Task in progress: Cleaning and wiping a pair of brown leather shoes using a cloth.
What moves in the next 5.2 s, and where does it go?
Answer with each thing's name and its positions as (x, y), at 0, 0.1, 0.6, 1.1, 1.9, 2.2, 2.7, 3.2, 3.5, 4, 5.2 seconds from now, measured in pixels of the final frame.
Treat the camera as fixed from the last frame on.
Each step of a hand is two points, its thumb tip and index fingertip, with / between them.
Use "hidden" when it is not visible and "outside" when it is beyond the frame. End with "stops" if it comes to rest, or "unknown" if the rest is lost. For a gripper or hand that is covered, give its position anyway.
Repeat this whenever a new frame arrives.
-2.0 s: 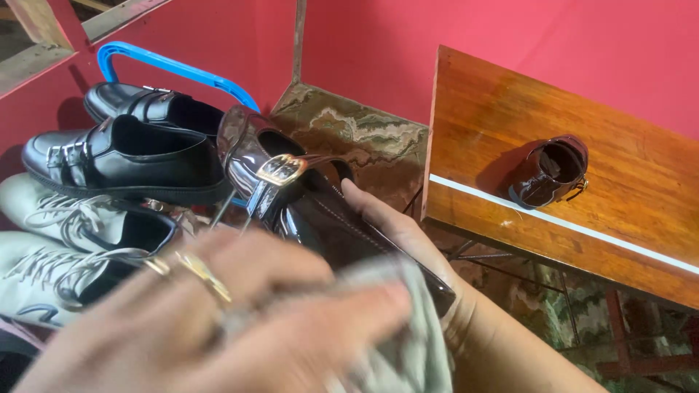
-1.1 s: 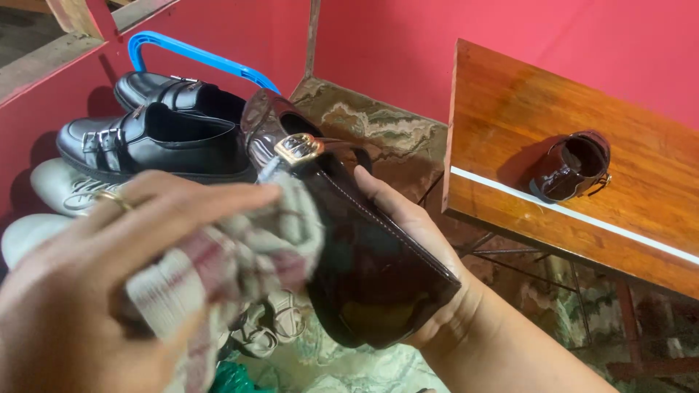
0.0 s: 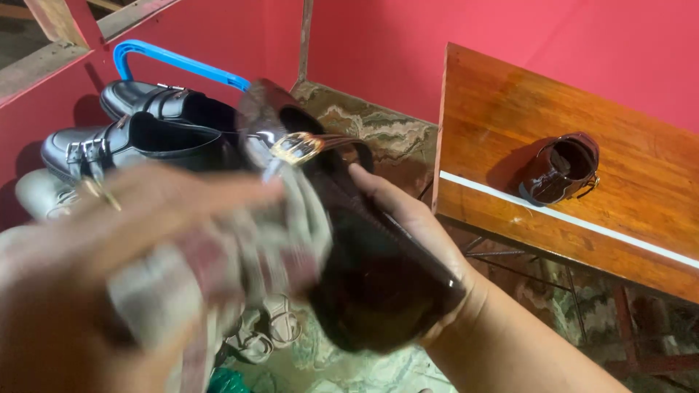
glossy brown leather shoe with gold buckle: (349, 224) (366, 258) (329, 219) (317, 233) (317, 258) (312, 269) (315, 303) (300, 294) (313, 299) (302, 296) (325, 304)
grey and maroon plaid cloth: (229, 267) (257, 235) (305, 350) (48, 260) (68, 213) (64, 213) (119, 241) (91, 253) (193, 250) (147, 245) (271, 241)
left hand: (253, 278)/(276, 198) (249, 265)/(263, 180) (252, 348)/(316, 261) (214, 308)/(261, 209) (105, 172)/(134, 124) (103, 166)/(114, 114) (130, 209)/(152, 138) (137, 201)/(149, 148) (198, 244)/(201, 154) (171, 224)/(176, 162) (231, 244)/(276, 171)
right hand: (348, 172)/(294, 191) (346, 175)/(291, 190) (350, 182)/(307, 202) (356, 176)/(271, 205) (359, 184)/(263, 238) (356, 208)/(270, 244) (309, 262)/(255, 219) (283, 322)/(271, 209) (291, 335)/(289, 238) (286, 348)/(288, 282) (287, 324)/(295, 281)

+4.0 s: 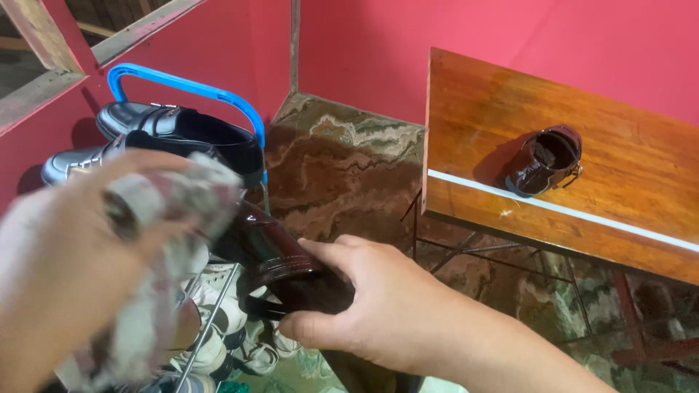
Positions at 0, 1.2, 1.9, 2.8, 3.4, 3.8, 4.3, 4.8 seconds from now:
glossy brown leather shoe with gold buckle: (306, 293) (328, 299) (329, 223) (335, 230) (347, 205) (347, 204) (342, 217) (340, 223)
grey and maroon plaid cloth: (158, 251) (274, 239) (247, 327) (146, 251) (339, 308) (275, 279) (228, 233) (259, 257)
left hand: (180, 230)/(183, 172) (237, 244)/(277, 174) (257, 302)/(259, 263) (186, 216)/(179, 184) (307, 340)/(321, 226) (262, 309)/(285, 211) (256, 257)/(252, 171) (255, 288)/(265, 182)
right hand: (292, 340)/(292, 281) (292, 318)/(299, 280) (362, 176)/(290, 227) (355, 178)/(289, 198) (372, 176)/(312, 194) (363, 183)/(304, 204) (354, 178)/(297, 187) (353, 167)/(286, 193)

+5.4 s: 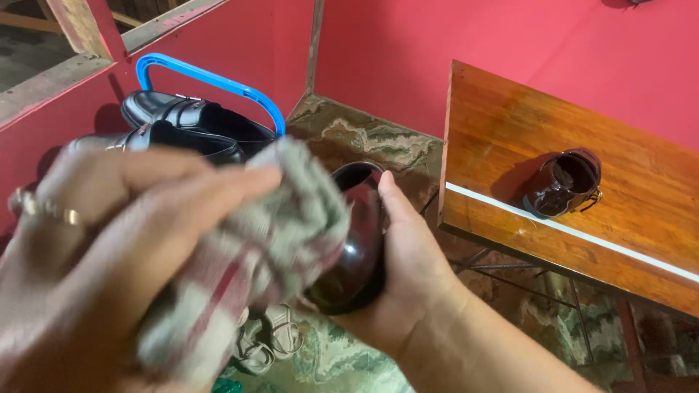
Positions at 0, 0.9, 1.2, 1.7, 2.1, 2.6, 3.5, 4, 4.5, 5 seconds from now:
glossy brown leather shoe with gold buckle: (349, 235) (353, 210) (321, 266) (325, 229) (323, 233) (315, 298) (323, 306) (326, 312) (337, 314) (335, 314)
grey and maroon plaid cloth: (257, 257) (312, 310) (256, 242) (325, 291) (316, 287) (236, 217) (221, 228) (210, 218) (232, 213) (239, 219)
left hand: (254, 317)/(281, 212) (256, 328)/(305, 252) (213, 277)/(274, 209) (270, 312)/(332, 241) (260, 314)/(325, 240) (211, 222)/(267, 161) (210, 245)/(242, 174) (201, 224)/(243, 158) (199, 236)/(264, 162) (183, 218)/(242, 147)
right hand: (383, 174)/(296, 190) (357, 183)/(365, 187) (358, 185)/(302, 205) (398, 169)/(315, 185) (391, 178)/(310, 197) (285, 296)/(295, 220) (302, 327)/(306, 249) (317, 329)/(305, 253) (318, 328)/(301, 252) (322, 345)/(297, 254)

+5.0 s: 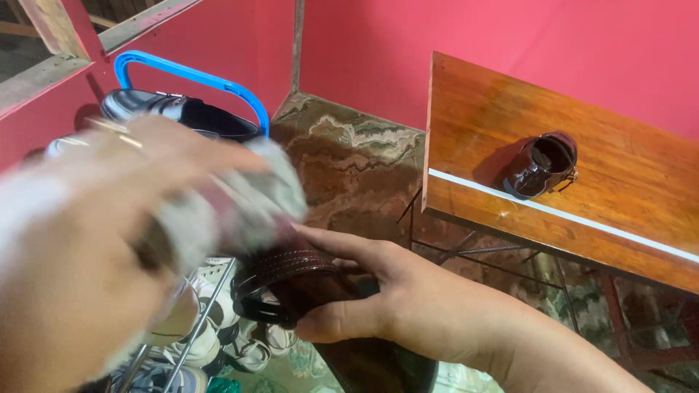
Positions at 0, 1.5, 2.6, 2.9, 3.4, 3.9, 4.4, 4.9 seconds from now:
glossy brown leather shoe with gold buckle: (322, 300) (370, 238) (353, 217) (353, 227) (359, 233) (390, 226) (359, 194) (349, 189)
grey and maroon plaid cloth: (224, 213) (193, 255) (233, 241) (229, 240) (246, 224) (271, 234) (305, 322) (279, 286)
left hand: (168, 215)/(221, 142) (205, 217)/(201, 178) (254, 265)/(262, 169) (257, 296)/(274, 204) (272, 259)/(281, 170) (279, 252)/(303, 159) (234, 289)/(286, 170) (223, 273)/(250, 162)
right hand: (309, 328)/(284, 246) (378, 180)/(299, 189) (367, 181)/(305, 185) (361, 186)/(304, 201) (366, 189)/(308, 191) (376, 176)/(329, 176) (371, 174)/(305, 185) (375, 162)/(301, 183)

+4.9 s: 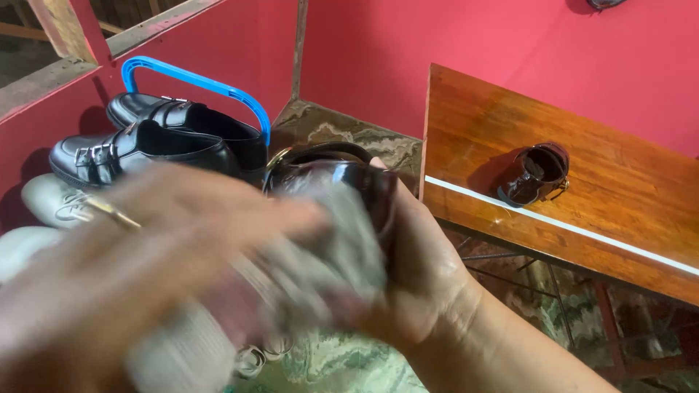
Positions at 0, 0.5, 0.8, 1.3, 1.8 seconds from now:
glossy brown leather shoe with gold buckle: (347, 191) (352, 215) (363, 199) (346, 209) (338, 223)
grey and maroon plaid cloth: (278, 284) (239, 260) (282, 266) (280, 299) (226, 258)
left hand: (223, 270)/(254, 162) (239, 299)/(267, 186) (263, 277)/(283, 172) (253, 303)/(280, 211) (221, 290)/(252, 191)
right hand: (374, 165)/(301, 184) (374, 162)/(302, 165) (371, 186)/(312, 168) (380, 169)/(299, 175) (364, 187)/(306, 178)

